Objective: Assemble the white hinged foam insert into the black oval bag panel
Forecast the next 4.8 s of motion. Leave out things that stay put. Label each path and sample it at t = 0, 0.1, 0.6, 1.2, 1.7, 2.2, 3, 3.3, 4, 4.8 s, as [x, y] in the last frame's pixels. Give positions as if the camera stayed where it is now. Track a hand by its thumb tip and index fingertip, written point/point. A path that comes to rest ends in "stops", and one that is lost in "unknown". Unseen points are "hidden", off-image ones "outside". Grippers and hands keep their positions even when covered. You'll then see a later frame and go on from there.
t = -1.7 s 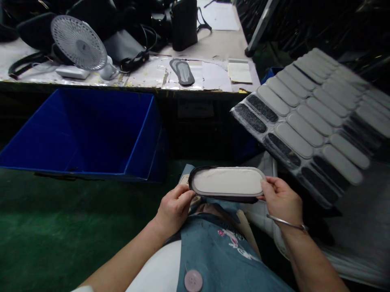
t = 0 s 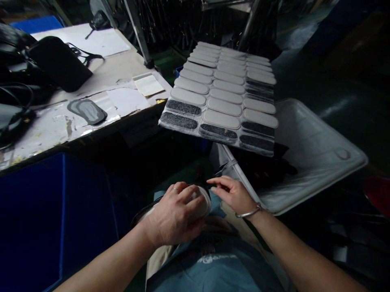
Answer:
left hand: [201, 221]/[206, 203] [201, 222]/[205, 203] [198, 212]/[204, 194] [195, 203]/[205, 192] [200, 213]/[212, 201] [202, 218]/[211, 201] [204, 220]/[209, 198] [203, 221]/[208, 199] [202, 224]/[206, 197] [180, 227]/[178, 206]
right hand: [212, 191]/[205, 184] [209, 193]/[203, 179] [211, 191]/[205, 187] [214, 191]/[214, 196] [211, 199]/[219, 210] [210, 193]/[216, 199] [205, 184]/[205, 186] [205, 183]/[201, 179] [193, 181]/[190, 181] [178, 192]/[170, 186]

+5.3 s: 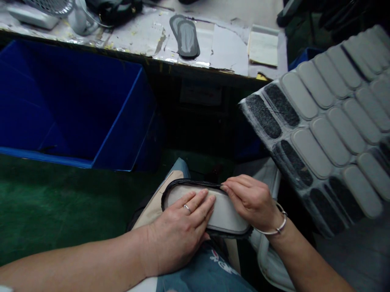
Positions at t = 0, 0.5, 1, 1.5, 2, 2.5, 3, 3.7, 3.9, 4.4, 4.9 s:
black oval bag panel: [207, 209] [207, 210] [205, 207] [205, 206] [205, 207] [206, 206] [208, 207] [210, 205] [209, 204] [214, 211] [217, 211]
left hand: [210, 235]/[216, 209] [205, 233]/[215, 210] [204, 236]/[216, 211] [199, 228]/[215, 210] [199, 227]/[215, 210] [202, 227]/[215, 210] [206, 230]/[216, 210] [168, 179]/[176, 165] [163, 194]/[167, 174] [159, 193]/[167, 188] [164, 190]/[162, 192]

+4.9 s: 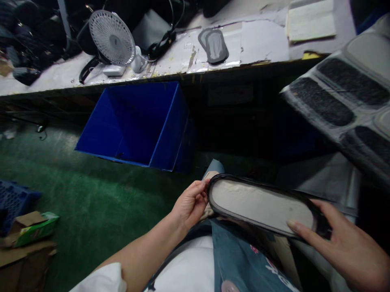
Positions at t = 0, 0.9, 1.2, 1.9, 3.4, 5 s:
white oval foam insert: [262, 208] [261, 206] [262, 206] [260, 207] [258, 207] [252, 203]
black oval bag panel: [264, 208] [264, 206] [264, 207] [261, 209] [259, 208] [252, 204]
left hand: [208, 183]/[205, 185] [206, 183]/[212, 178] [210, 189]/[208, 195] [209, 188]/[198, 197] [208, 180]/[218, 175] [217, 201]/[215, 184]
right hand: [292, 217]/[300, 203] [292, 218]/[302, 207] [294, 218]/[301, 205] [231, 209]/[214, 191] [238, 210]/[217, 191] [323, 216]/[297, 197]

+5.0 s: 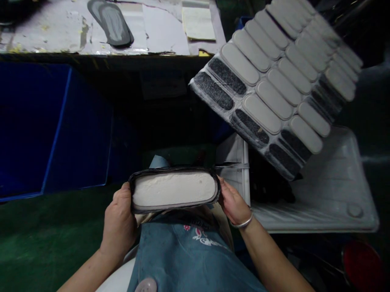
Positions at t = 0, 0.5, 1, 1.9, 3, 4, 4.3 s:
black oval bag panel: [174, 191] [172, 191] [171, 191] [171, 192] [169, 193] [168, 191] [166, 191]
left hand: [141, 202]/[137, 185] [146, 199]/[149, 177] [206, 211]/[214, 193] [205, 208]/[209, 201] [202, 211]/[209, 197] [202, 211]/[209, 199] [201, 210]/[207, 200]
right hand: [219, 179]/[208, 171] [216, 185]/[216, 186] [220, 183]/[222, 193] [219, 178]/[206, 169] [217, 180]/[205, 178] [215, 182]/[206, 179] [213, 183]/[209, 176]

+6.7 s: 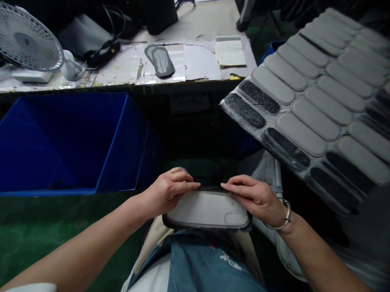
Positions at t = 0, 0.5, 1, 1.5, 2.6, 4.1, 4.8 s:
left hand: [187, 187]/[204, 186] [169, 173]/[181, 162] [165, 198]/[173, 187] [160, 196]/[172, 186] [189, 186]/[204, 186] [195, 201]/[208, 189] [196, 206]/[214, 192]
right hand: [235, 193]/[222, 185] [235, 194]/[222, 186] [233, 195]/[221, 187] [234, 195]/[222, 188] [235, 192]/[219, 188] [236, 196]/[217, 191] [242, 198]/[232, 178]

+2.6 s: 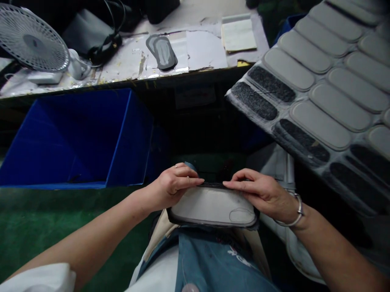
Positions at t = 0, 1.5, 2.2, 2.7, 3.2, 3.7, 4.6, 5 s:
left hand: [192, 183]/[207, 183] [197, 198]/[211, 186] [199, 203]/[218, 189] [206, 199]/[221, 191] [201, 199]/[227, 187] [203, 201]/[226, 188] [201, 200]/[227, 187] [199, 192]/[228, 187]
right hand: [241, 189]/[223, 185] [241, 194]/[221, 189] [248, 196]/[237, 175] [247, 199]/[232, 190] [252, 199]/[244, 185] [254, 206]/[239, 198] [253, 207]/[246, 182] [251, 206]/[242, 183]

